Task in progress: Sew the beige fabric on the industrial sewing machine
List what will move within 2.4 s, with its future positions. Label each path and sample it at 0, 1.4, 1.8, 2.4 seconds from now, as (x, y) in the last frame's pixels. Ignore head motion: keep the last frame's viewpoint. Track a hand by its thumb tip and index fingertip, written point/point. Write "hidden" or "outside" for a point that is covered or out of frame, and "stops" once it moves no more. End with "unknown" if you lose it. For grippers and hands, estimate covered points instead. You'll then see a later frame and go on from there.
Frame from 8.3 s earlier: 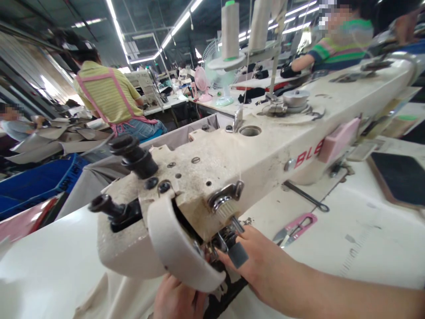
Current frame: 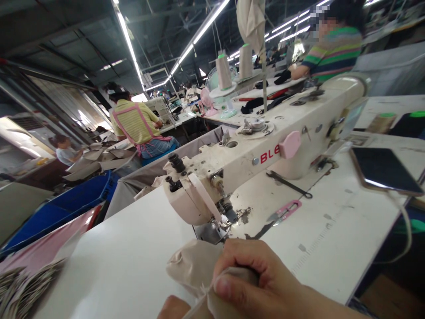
beige fabric piece: (203, 279) (219, 270) (222, 267) (213, 270)
right hand: (218, 283)/(223, 297) outside/(233, 301) (237, 302)/(234, 297) unknown

